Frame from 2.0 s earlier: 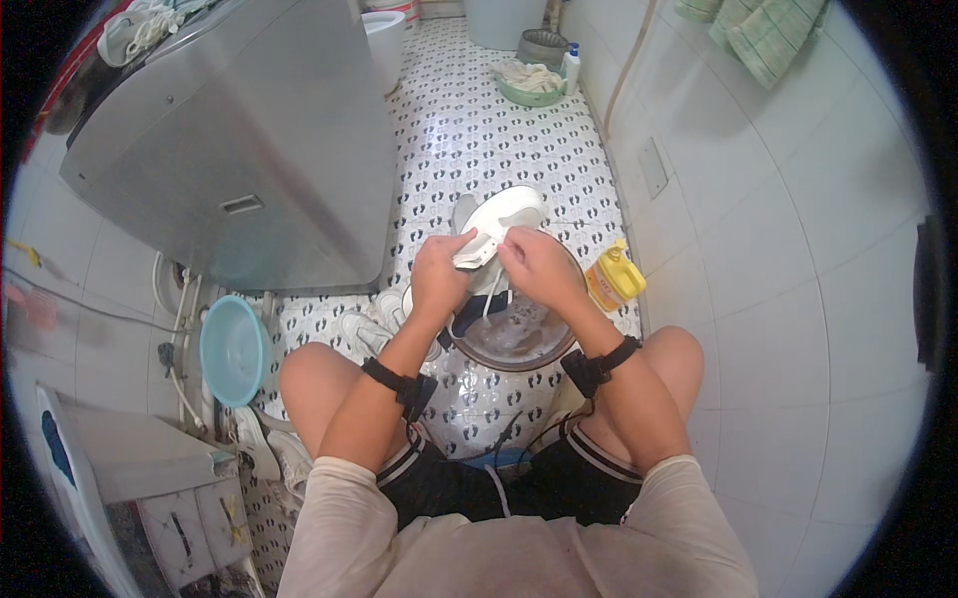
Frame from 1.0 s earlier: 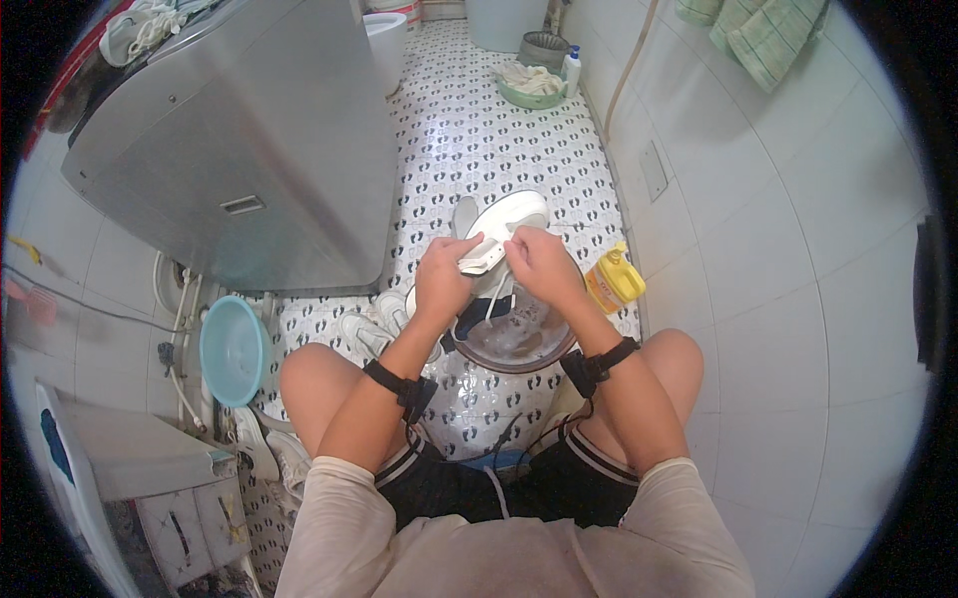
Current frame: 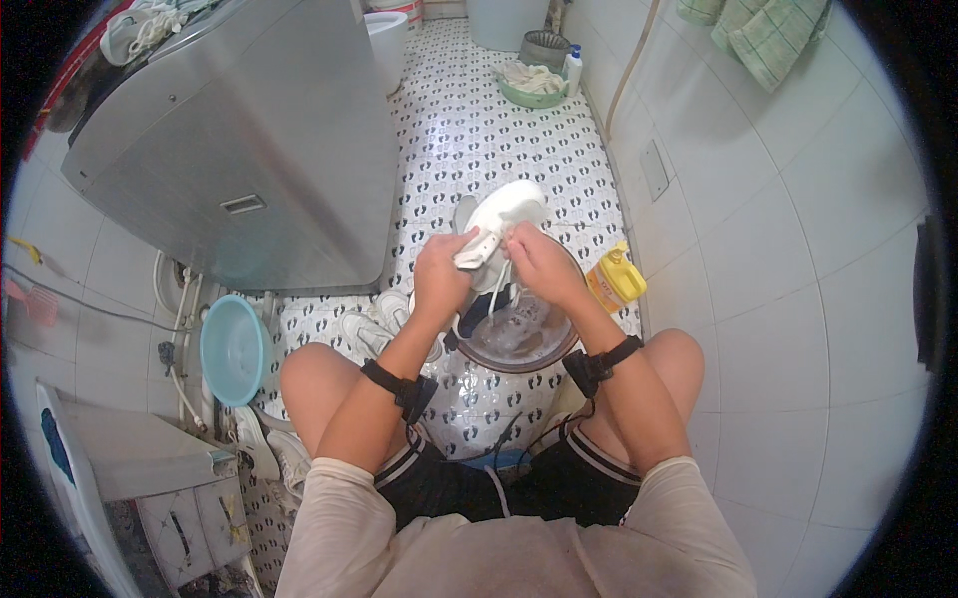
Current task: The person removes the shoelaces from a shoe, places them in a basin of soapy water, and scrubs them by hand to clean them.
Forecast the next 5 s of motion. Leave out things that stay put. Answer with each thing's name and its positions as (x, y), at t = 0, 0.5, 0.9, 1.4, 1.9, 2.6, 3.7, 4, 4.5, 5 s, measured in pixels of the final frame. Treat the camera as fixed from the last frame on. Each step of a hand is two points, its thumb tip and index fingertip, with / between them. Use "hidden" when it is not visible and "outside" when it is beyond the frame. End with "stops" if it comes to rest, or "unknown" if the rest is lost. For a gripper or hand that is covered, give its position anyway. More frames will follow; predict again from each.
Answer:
white shoelace: (503, 271) (503, 257) (502, 256) (499, 255) (501, 250) stops
left hand: (463, 264)/(479, 230) (449, 267)/(462, 230) (446, 266)/(457, 229) (445, 266)/(456, 230) (451, 259)/(459, 225) (448, 255)/(454, 223) (454, 253)/(460, 222) (445, 253)/(452, 222) (451, 258)/(461, 224) (453, 254)/(460, 222)
right hand: (514, 242)/(519, 246) (524, 235)/(528, 241) (519, 263)/(524, 261) (508, 260)/(517, 256) (519, 242)/(522, 246) (509, 242)/(516, 252) (514, 239)/(518, 248) stops

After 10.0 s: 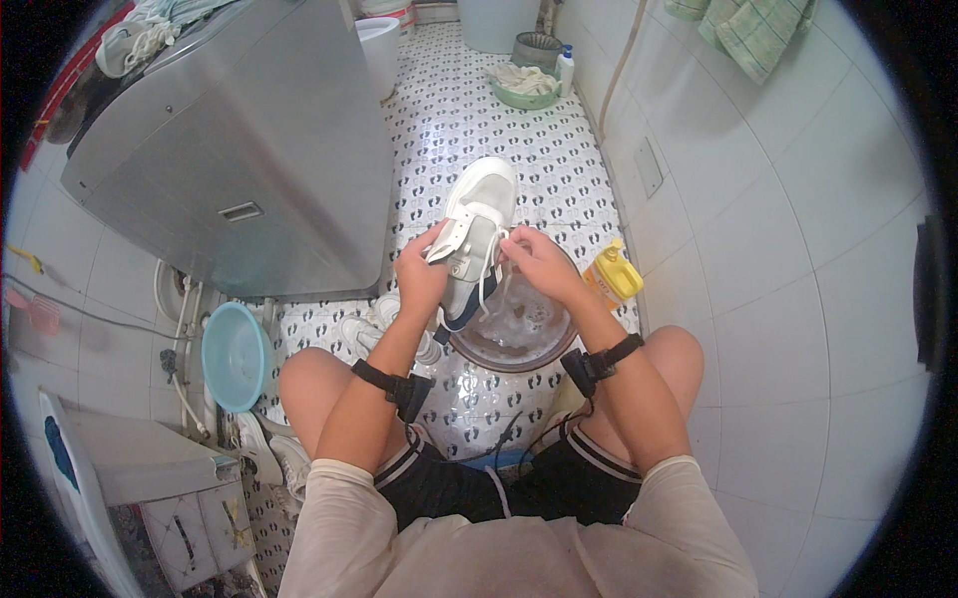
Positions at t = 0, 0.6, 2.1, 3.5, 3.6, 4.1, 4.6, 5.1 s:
white shoelace: (497, 244) (499, 243) (502, 247) (509, 252) (510, 252) (508, 251) (508, 258) (508, 262)

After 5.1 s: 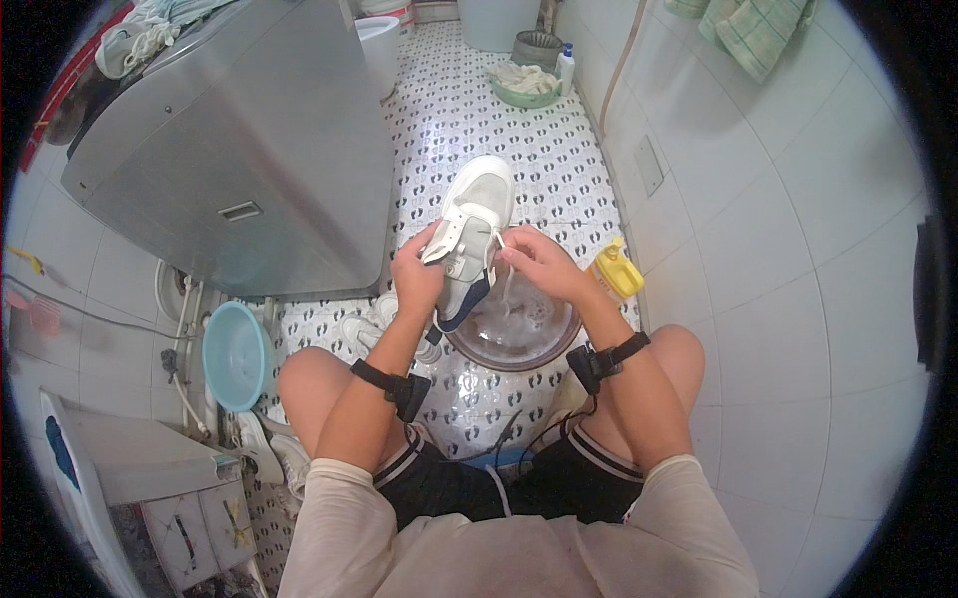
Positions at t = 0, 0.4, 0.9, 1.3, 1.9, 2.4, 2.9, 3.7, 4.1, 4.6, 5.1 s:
white and gray sneaker with navy heel: (469, 242) (479, 244) (475, 243) (476, 245) (469, 241) (455, 248) (419, 286) (372, 337) (363, 358) (363, 367) (357, 376)
white shoelace: (506, 260) (512, 259) (516, 264) (513, 264) (525, 266) (515, 297) (491, 327) (474, 329) (466, 330) (468, 343) (466, 345)
left hand: (439, 254)/(441, 223) (447, 256)/(452, 224) (445, 253)/(448, 221) (446, 254)/(450, 227) (441, 250)/(442, 222) (432, 239)/(435, 228) (396, 284)/(397, 271) (350, 336)/(352, 327) (347, 362)/(348, 356) (355, 379)/(351, 373) (351, 390)/(347, 384)
right hand: (507, 253)/(510, 258) (512, 237)/(515, 247) (518, 242)/(516, 249) (511, 243)/(515, 246) (520, 233)/(522, 233) (473, 240)/(491, 242) (441, 276)/(452, 271) (382, 329)/(394, 323) (374, 355)/(384, 346) (378, 365)/(383, 361) (370, 371)/(376, 369)

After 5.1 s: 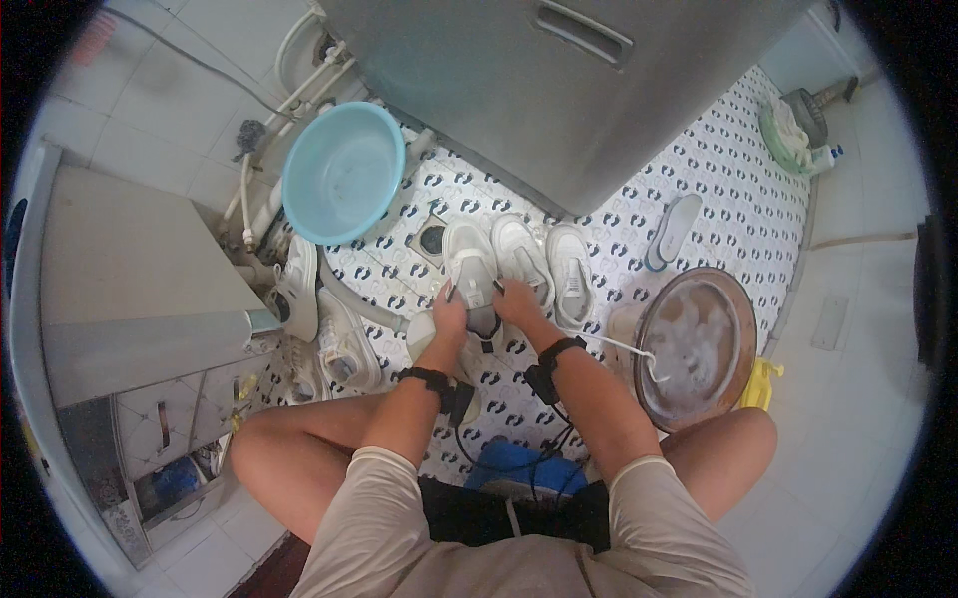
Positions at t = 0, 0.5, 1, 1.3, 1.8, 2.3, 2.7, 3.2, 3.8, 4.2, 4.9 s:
white and gray sneaker with navy heel: (474, 283) (506, 281) (514, 285) (507, 296) (520, 302) (525, 303) (562, 260) stops
white shoelace: (611, 342) (618, 340) (621, 343) (621, 344) (624, 348) (629, 337) (638, 332) (739, 371) (748, 347) (754, 332) (754, 332)
left hand: (454, 291)/(452, 279) (493, 293)/(491, 279) (496, 305)/(494, 286) (488, 310)/(487, 287) (507, 322)/(509, 296) (540, 287)/(536, 277) (667, 268)/(670, 272) (781, 332)/(768, 346) (770, 338)/(771, 337) (770, 310)/(772, 306) (732, 336)/(732, 333)
right hand: (496, 291)/(501, 290) (531, 289)/(535, 290) (541, 298)/(547, 302) (530, 309)/(534, 309) (542, 311)/(548, 315) (562, 294)/(562, 299) (668, 264)/(664, 259) (786, 334)/(785, 323) (764, 343)/(757, 328) (764, 334)/(745, 337) (802, 319)/(793, 308)

